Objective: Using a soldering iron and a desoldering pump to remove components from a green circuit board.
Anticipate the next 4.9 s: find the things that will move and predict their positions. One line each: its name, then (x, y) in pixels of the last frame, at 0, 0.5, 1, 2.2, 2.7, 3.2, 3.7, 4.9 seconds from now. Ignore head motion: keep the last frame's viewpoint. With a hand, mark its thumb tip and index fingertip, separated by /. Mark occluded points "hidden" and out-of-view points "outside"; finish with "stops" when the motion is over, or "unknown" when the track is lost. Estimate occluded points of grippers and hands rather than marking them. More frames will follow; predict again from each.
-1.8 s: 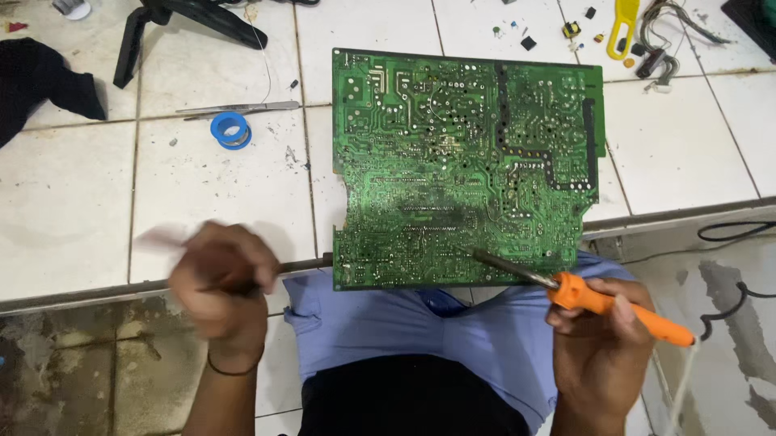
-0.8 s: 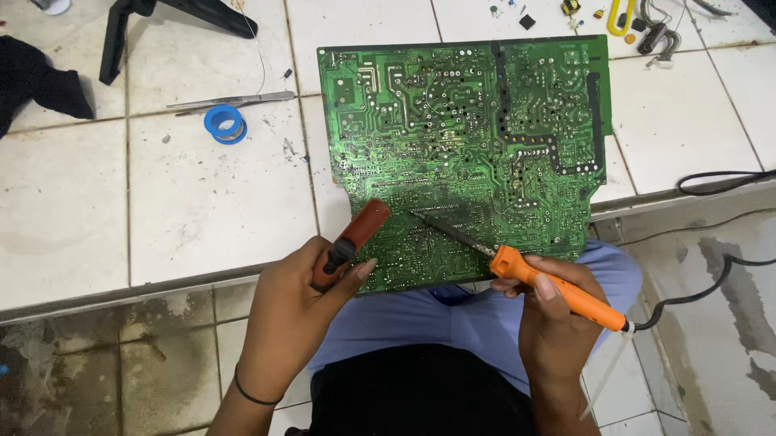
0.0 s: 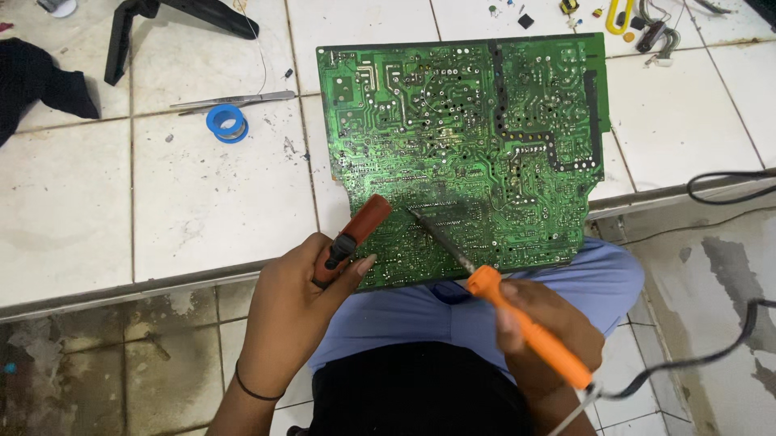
orange soldering iron: (490, 287) (477, 298) (483, 293) (513, 270) (509, 277) (504, 282) (500, 281) (603, 247)
red and black desoldering pump: (347, 243) (348, 245) (350, 244) (345, 245) (280, 213) (361, 93) (364, 107) (385, 376)
left hand: (369, 262)/(328, 283) (369, 262)/(328, 285) (369, 262)/(329, 284) (372, 264)/(327, 282) (289, 232)/(290, 221) (375, 132)/(389, 89) (375, 131)/(394, 97) (409, 409)/(385, 380)
right hand: (506, 306)/(515, 294) (488, 322)/(492, 309) (499, 308)/(507, 303) (535, 281)/(532, 274) (535, 291)/(534, 284) (527, 295)/(527, 287) (518, 294)/(521, 285) (642, 287)/(624, 259)

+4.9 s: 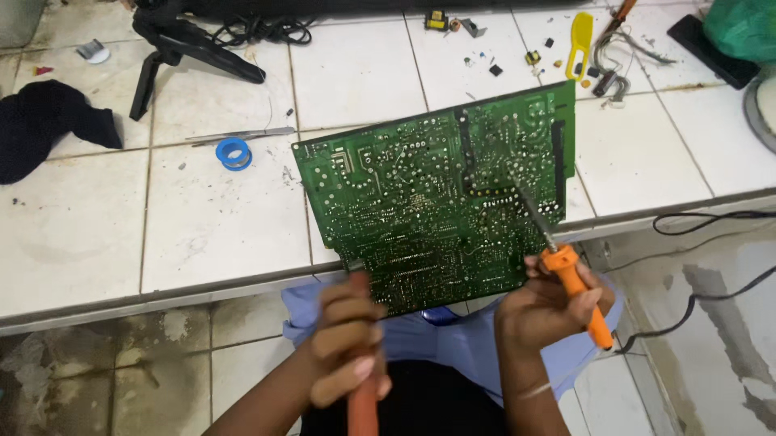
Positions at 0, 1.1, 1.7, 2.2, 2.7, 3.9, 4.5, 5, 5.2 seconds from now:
orange soldering iron: (563, 263) (503, 257) (502, 253) (502, 253) (501, 252) (534, 251) (504, 254) stops
red and black desoldering pump: (363, 363) (359, 297) (334, 299) (268, 214) (349, 136) (502, 341) (291, 317) (313, 170) (334, 131)
green circuit board: (441, 199) (458, 177) stops
left hand: (383, 394)/(362, 365) (393, 269)/(375, 271) (367, 266)/(343, 261) (264, 229)/(274, 211) (358, 141)/(372, 127) (563, 422)/(564, 395) (255, 323)/(325, 343) (283, 144)/(331, 164) (320, 118)/(351, 115)
right hand: (594, 296)/(582, 274) (529, 266)/(525, 262) (524, 259)/(520, 256) (525, 258)/(518, 255) (521, 256)/(524, 261) (566, 260)/(556, 251) (528, 260)/(522, 256) (527, 260)/(522, 263) (526, 261)/(521, 264)

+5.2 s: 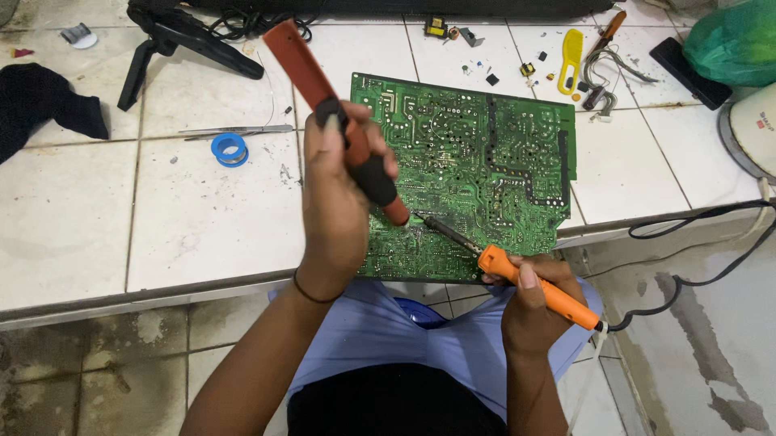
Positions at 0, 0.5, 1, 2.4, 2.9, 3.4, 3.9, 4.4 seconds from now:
red and black desoldering pump: (346, 136) (336, 127) (360, 132) (422, 330) (410, 391) (406, 283) (370, 167) (365, 206)
left hand: (332, 122)/(364, 120) (318, 111)/(338, 93) (371, 136)/(368, 99) (435, 347)/(436, 332) outside/(415, 392) (385, 291)/(419, 294) (387, 171)/(385, 149) (390, 207)/(380, 183)
right hand: (525, 269)/(519, 271) (526, 267)/(519, 268) (525, 267)/(518, 268) (544, 266)/(538, 269) (543, 268)/(536, 270) (540, 266)/(533, 266) stops

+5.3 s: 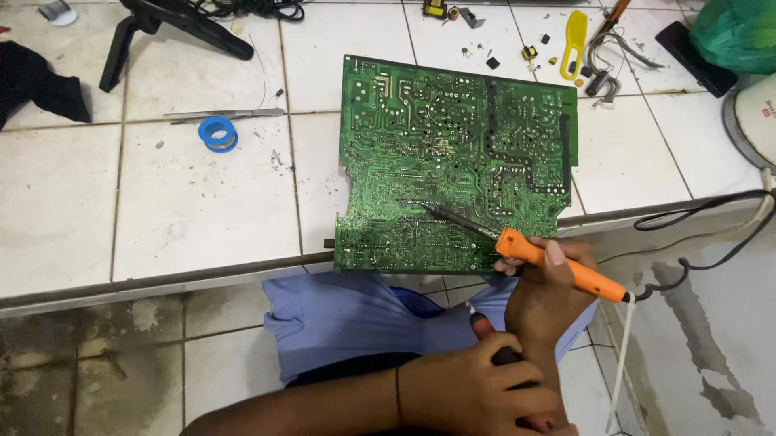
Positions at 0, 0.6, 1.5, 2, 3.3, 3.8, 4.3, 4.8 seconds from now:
orange soldering iron: (518, 247) (513, 245) (511, 247) (511, 248) (510, 245) (532, 236) (497, 241) (499, 250)
red and black desoldering pump: (512, 369) (449, 389) (375, 92) (384, 82) (242, 107) (283, 144) (347, 173) (328, 165)
left hand: (529, 402)/(544, 423) outside/(436, 397) (381, 85)/(404, 72) (392, 83)/(402, 42) (187, 73)/(255, 99) (226, 90)/(263, 106) (296, 120)/(331, 136) (276, 116)/(310, 130)
right hand: (551, 247)/(542, 249) (543, 245)/(534, 249) (540, 248)/(531, 249) (542, 248)/(533, 250) (540, 246)/(535, 246) (578, 257)/(565, 226) (446, 282)/(491, 289) (464, 282)/(500, 297)

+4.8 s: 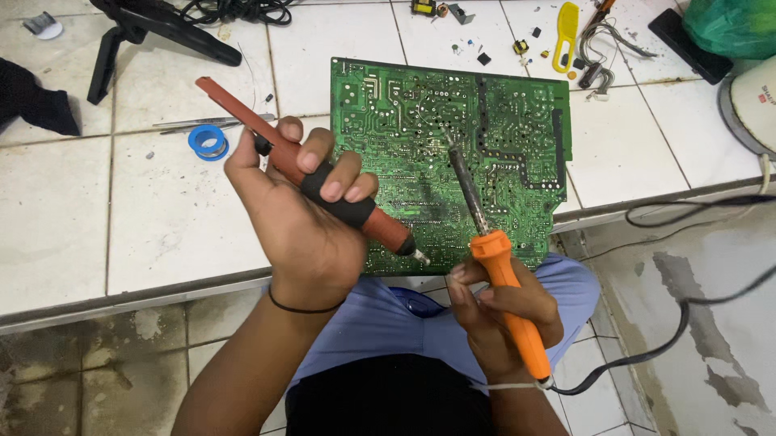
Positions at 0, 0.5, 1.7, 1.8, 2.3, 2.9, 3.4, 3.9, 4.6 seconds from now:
orange soldering iron: (492, 254) (510, 251) (501, 254) (501, 253) (501, 254) (587, 248) (519, 262) (512, 260) (510, 264)
red and black desoldering pump: (313, 176) (279, 169) (355, 104) (367, 100) (370, 101) (514, 274) (468, 385) (442, 360) (410, 261)
left hand: (257, 129)/(292, 141) (246, 126)/(284, 180) (352, 100)/(352, 52) (360, 96)/(369, 51) (368, 99)/(373, 54) (501, 258)/(494, 275) (475, 424)/(477, 392) (460, 370)/(420, 375) (399, 246)/(414, 243)
right hand: (458, 287)/(494, 303) (534, 260)/(540, 253) (523, 262)/(535, 260) (524, 262)/(533, 260) (524, 262)/(533, 262) (621, 274)/(591, 280) (547, 275)/(554, 268) (538, 273)/(544, 267) (531, 274)/(541, 273)

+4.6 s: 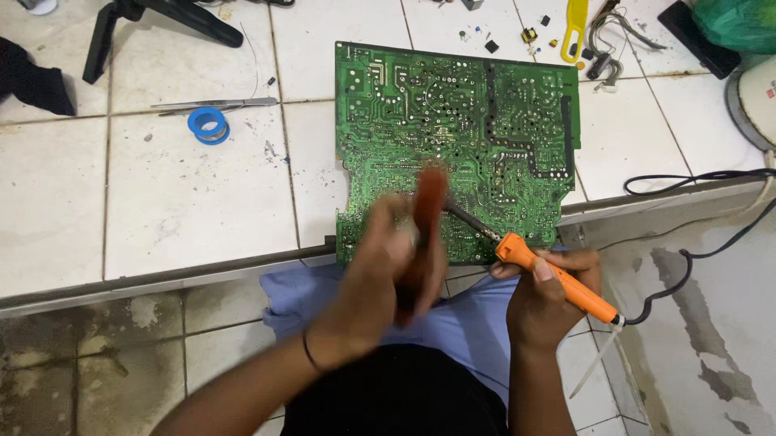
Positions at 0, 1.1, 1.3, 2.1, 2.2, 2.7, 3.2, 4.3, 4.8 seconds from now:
orange soldering iron: (518, 252) (518, 253) (519, 252) (583, 250) (572, 248) (538, 252) (534, 250) (518, 238) (509, 251)
red and black desoldering pump: (421, 245) (414, 68) (423, 74) (496, 342) (485, 371) (437, 325) (464, 339) hidden hidden
left hand: (411, 227)/(425, 226) (425, 62)/(437, 38) (428, 68)/(448, 46) (524, 364)/(531, 374) (500, 413)/(506, 425) (456, 350)/(419, 334) (488, 355)/(440, 350) (452, 333)/(473, 334) (383, 311)/(398, 308)
right hand: (540, 262)/(550, 261) (541, 264)/(550, 262) (542, 263)/(553, 261) (612, 267)/(599, 276) (599, 263)/(596, 266) (569, 262)/(575, 261) (562, 263)/(571, 259) (551, 247)/(531, 251) (518, 255)/(512, 261)

